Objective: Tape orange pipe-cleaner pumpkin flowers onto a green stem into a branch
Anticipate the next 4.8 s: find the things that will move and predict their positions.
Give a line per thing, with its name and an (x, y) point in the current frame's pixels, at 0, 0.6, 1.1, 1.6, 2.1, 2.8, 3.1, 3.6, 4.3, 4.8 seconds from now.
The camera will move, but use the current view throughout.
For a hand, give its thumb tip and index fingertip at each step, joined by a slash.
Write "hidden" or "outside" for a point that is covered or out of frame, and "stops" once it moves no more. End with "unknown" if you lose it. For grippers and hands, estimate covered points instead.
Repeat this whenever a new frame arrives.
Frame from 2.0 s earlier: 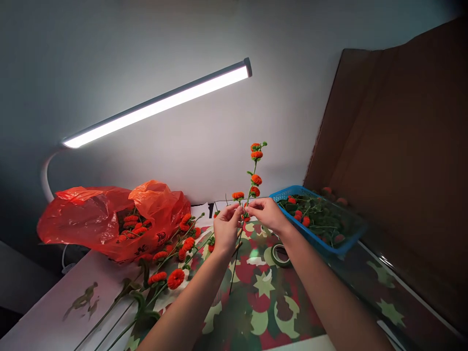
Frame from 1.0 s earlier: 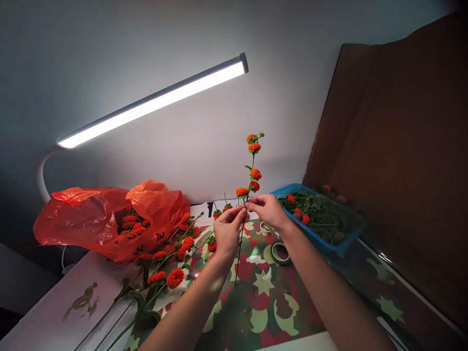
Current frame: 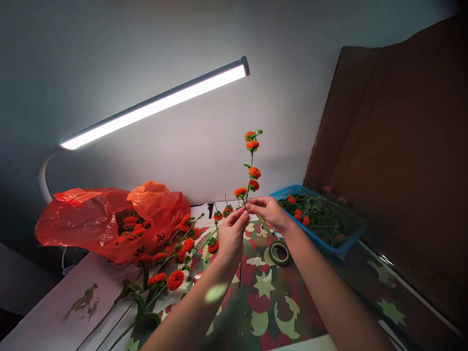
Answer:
green stem with orange flowers: (249, 185) (247, 187) (249, 189) (248, 190) (251, 189) (237, 199) (237, 198) (247, 191) (245, 190) (241, 193)
green floral tape roll: (279, 253) (279, 253) (279, 253) (279, 253) (279, 253) (279, 253) (279, 253) (279, 253) (268, 263) (266, 263)
left hand: (249, 213)/(245, 208) (250, 213)/(248, 212) (247, 211)/(249, 219) (246, 210)/(246, 218) (249, 214)/(251, 222) (233, 212)/(235, 203) (235, 215)/(237, 207) (247, 213)/(246, 212) (246, 217)/(248, 224) (245, 213)/(245, 218)
right hand: (245, 207)/(245, 209) (247, 205)/(249, 205) (248, 208)/(245, 211) (243, 204)/(244, 210) (248, 210)/(247, 213) (239, 219)/(243, 224) (239, 220)/(244, 225) (244, 207)/(247, 213) (243, 213)/(244, 217) (240, 207)/(241, 210)

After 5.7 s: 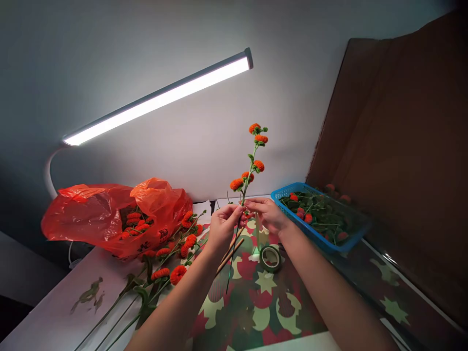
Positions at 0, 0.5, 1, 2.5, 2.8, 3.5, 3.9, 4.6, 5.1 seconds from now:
green stem with orange flowers: (246, 187) (252, 187) (254, 181) (251, 185) (248, 183) (259, 183) (252, 189) stops
left hand: (245, 207)/(245, 212) (244, 209)/(246, 219) (248, 209)/(249, 216) (248, 212)/(248, 217) (246, 215)/(248, 221) (251, 218)/(254, 224) (249, 213)/(248, 218) (250, 213)/(249, 220) (252, 214)/(254, 221)
right hand: (245, 203)/(242, 205) (245, 210)/(246, 212) (248, 204)/(248, 204) (243, 203)/(246, 207) (245, 208)/(244, 215) (252, 211)/(251, 216) (242, 206)/(247, 212) (244, 203)/(249, 211) (247, 209)/(251, 216)

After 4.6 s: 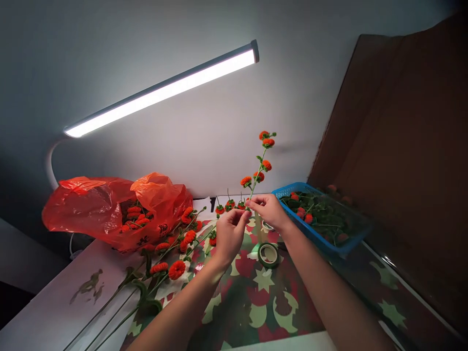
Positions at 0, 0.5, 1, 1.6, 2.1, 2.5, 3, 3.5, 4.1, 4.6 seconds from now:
green stem with orange flowers: (253, 189) (253, 188) (251, 186) (254, 186) (256, 185) (260, 183) (254, 185) (250, 184) (253, 183) (253, 181)
orange pipe-cleaner flower: hidden (235, 210) (235, 210) (235, 210) (243, 194) (249, 182) (250, 185) stops
left hand: (250, 212)/(249, 218) (251, 213)/(254, 220) (250, 214)/(253, 219) (240, 224)/(240, 219) (252, 204)/(249, 208) (251, 192)/(250, 195) (251, 197)/(248, 198) (248, 199)/(248, 204) (254, 208)/(251, 202) (256, 208)/(253, 206)
right hand: (244, 201)/(249, 210) (247, 208)/(250, 215) (248, 207)/(248, 213) (252, 204)/(254, 209) (255, 201)/(256, 207) (257, 198)/(257, 204) (250, 199)/(250, 207) (248, 202)/(248, 208) (252, 200)/(249, 204) (252, 199)/(250, 202)

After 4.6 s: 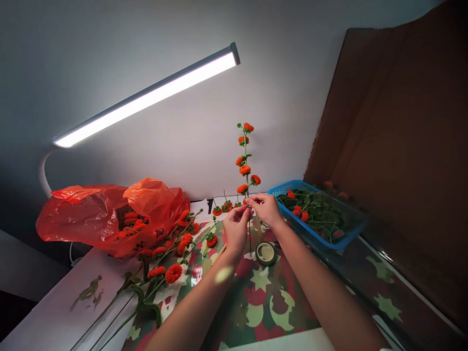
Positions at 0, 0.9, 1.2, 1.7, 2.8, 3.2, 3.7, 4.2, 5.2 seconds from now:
green stem with orange flowers: (247, 181) (256, 182) (254, 182) (253, 173) (253, 182) stops
green floral tape roll: (265, 253) (265, 253) (262, 255) (261, 255) (259, 256) (260, 256) (257, 257) stops
orange pipe-cleaner flower: (243, 189) (247, 191) (247, 189) (256, 191) (248, 188) (242, 182) (250, 186) stops
left hand: (250, 209)/(248, 206) (252, 212)/(252, 210) (251, 209)/(251, 209) (249, 210)/(249, 217) (248, 208)/(247, 211) (243, 206)/(245, 212) (243, 207)/(243, 211) (247, 208)/(247, 212) (243, 205)/(243, 213)

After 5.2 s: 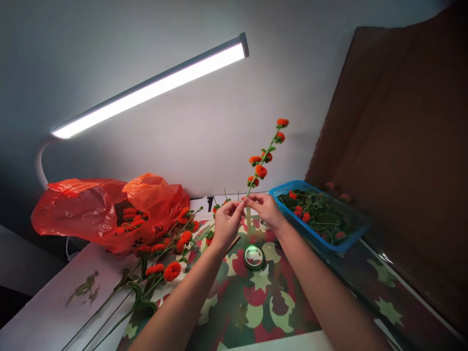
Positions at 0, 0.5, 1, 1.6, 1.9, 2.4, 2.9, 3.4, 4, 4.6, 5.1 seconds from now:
green stem with orange flowers: (254, 179) (250, 180) (231, 189) (240, 184) (236, 186) (234, 184) (224, 182) (225, 184) (221, 183) stops
green floral tape roll: (254, 257) (251, 258) (250, 258) (250, 258) (251, 257) (251, 257) (247, 261) stops
orange pipe-cleaner flower: (253, 181) (253, 186) (241, 201) (247, 192) (242, 192) (237, 189) (221, 194) (222, 192) (218, 199) (232, 185) (220, 184)
left hand: (246, 204)/(245, 212) (242, 206)/(243, 204) (237, 200)/(241, 198) (245, 202)/(244, 204) (240, 203)/(241, 208) (238, 201)/(238, 207) (231, 200)/(234, 203) (238, 199)/(236, 203) (228, 212)/(229, 217) (236, 199)/(237, 202) (232, 198)/(235, 200)
right hand: (243, 199)/(243, 202) (242, 204)/(247, 211) (235, 222)/(243, 227) (240, 213)/(249, 219) (238, 216)/(245, 219) (232, 211)/(237, 215) (234, 219)/(240, 225) (236, 211)/(239, 216) (231, 228)/(227, 225) (231, 207)/(234, 213) (234, 209)/(234, 215)

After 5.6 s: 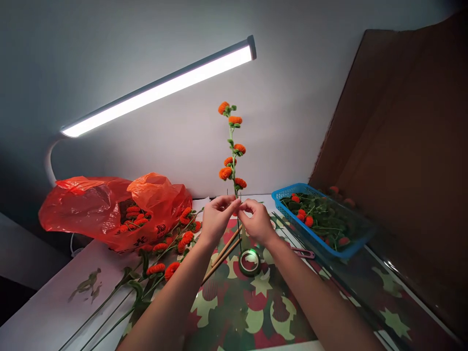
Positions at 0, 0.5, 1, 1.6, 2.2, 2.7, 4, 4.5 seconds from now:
green stem with orange flowers: (234, 176) (225, 180) (231, 177) (228, 179) (227, 183) (233, 181) (220, 181) (225, 177)
orange pipe-cleaner flower: (240, 183) (223, 187) (235, 183) (229, 184) (220, 194) (227, 187) (214, 184) (228, 183)
left hand: (241, 202)/(239, 200) (235, 201)/(238, 204) (236, 201)/(237, 204) (232, 197)/(235, 194) (229, 196)/(229, 197) (237, 200)/(239, 202) (232, 199)/(235, 195) (232, 202)/(234, 201)
right hand: (234, 208)/(238, 216) (235, 214)/(234, 219) (232, 214)/(233, 220) (233, 216)/(237, 219) (233, 218)/(238, 222) (236, 215)/(237, 221) (235, 210)/(233, 211) (237, 209)/(235, 213)

